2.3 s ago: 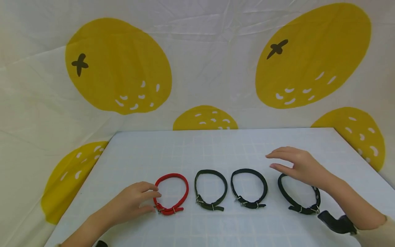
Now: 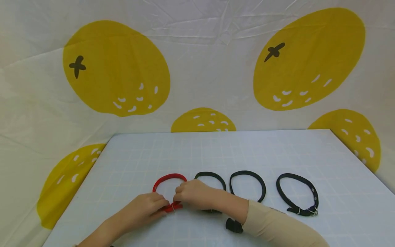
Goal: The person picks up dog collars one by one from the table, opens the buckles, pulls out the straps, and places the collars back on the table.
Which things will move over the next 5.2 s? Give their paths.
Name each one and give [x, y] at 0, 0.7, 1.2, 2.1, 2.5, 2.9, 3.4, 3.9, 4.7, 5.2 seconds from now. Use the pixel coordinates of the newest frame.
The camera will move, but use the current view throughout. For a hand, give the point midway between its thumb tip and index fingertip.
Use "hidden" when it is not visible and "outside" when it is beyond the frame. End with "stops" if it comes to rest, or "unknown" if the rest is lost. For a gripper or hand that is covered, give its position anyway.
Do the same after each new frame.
red dog collar: [170, 193] [180, 179] [193, 178] [201, 179] [202, 179] [203, 180] [205, 180] [204, 182] stops
left hand: [166, 214] [175, 195] [185, 186] [195, 181] [196, 178] [196, 176] [195, 175] [192, 172] stops
right hand: [178, 205] [187, 187] [196, 184] [197, 178] [198, 176] [200, 175] [201, 174] [199, 172] stops

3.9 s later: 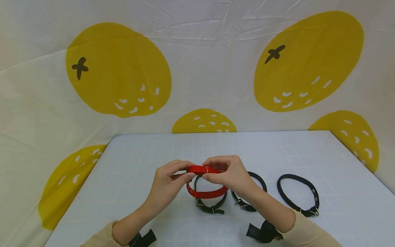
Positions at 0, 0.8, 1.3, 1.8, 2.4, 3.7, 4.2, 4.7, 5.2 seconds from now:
red dog collar: [207, 182] [207, 184] [208, 184] [202, 182] [196, 177] [195, 181] [196, 182] [195, 174] [198, 174]
right hand: [202, 172] [201, 171] [201, 171] [203, 168] [204, 162] [223, 158] [227, 157] [211, 174] [209, 174]

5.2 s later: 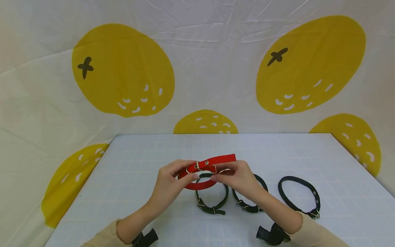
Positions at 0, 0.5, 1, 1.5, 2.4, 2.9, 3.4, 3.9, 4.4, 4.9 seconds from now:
red dog collar: [200, 174] [201, 172] [201, 172] [202, 173] [204, 182] [206, 186] stops
left hand: [196, 170] [193, 169] [190, 169] [189, 170] [197, 174] [200, 178] [200, 181] stops
right hand: [211, 174] [216, 172] [218, 170] [219, 171] [215, 177] [213, 177] [213, 177] stops

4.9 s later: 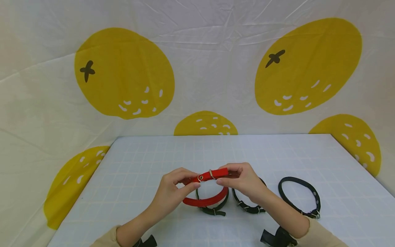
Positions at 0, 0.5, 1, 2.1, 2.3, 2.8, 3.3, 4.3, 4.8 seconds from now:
red dog collar: [206, 188] [204, 187] [205, 184] [207, 180] [208, 187] [211, 182] [213, 165] [219, 142] [221, 140]
left hand: [199, 183] [199, 182] [193, 179] [188, 177] [181, 172] [172, 163] [167, 150] [169, 142] [175, 138]
right hand: [215, 179] [215, 178] [223, 173] [231, 170] [237, 164] [249, 150] [264, 137] [272, 127] [268, 128]

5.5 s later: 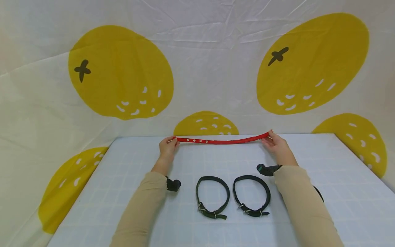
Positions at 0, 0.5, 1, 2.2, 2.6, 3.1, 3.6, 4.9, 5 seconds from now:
left hand: [175, 138] [173, 138] [174, 138] [175, 151] [195, 186] [209, 212] [210, 220] [213, 200] [214, 200]
right hand: [269, 130] [272, 132] [275, 134] [268, 126] [239, 161] [220, 209] [219, 216] [216, 201] [215, 200]

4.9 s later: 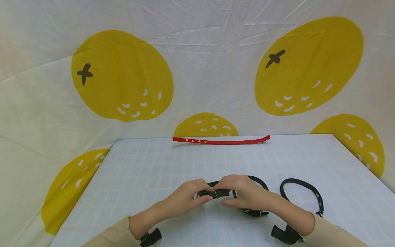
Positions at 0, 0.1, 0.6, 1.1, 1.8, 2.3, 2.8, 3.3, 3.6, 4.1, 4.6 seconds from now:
dark green dog collar: [216, 191] [217, 191] [216, 190] [215, 188] [215, 187] [216, 189] [207, 187] [206, 184] [206, 183] [204, 186] [205, 188]
left hand: [213, 200] [213, 199] [214, 194] [213, 188] [209, 181] [205, 178] [208, 180] [209, 182] [206, 184] stops
right hand: [215, 200] [214, 199] [215, 194] [215, 186] [217, 182] [216, 181] [216, 178] [215, 171] [220, 169] [228, 167] [230, 166]

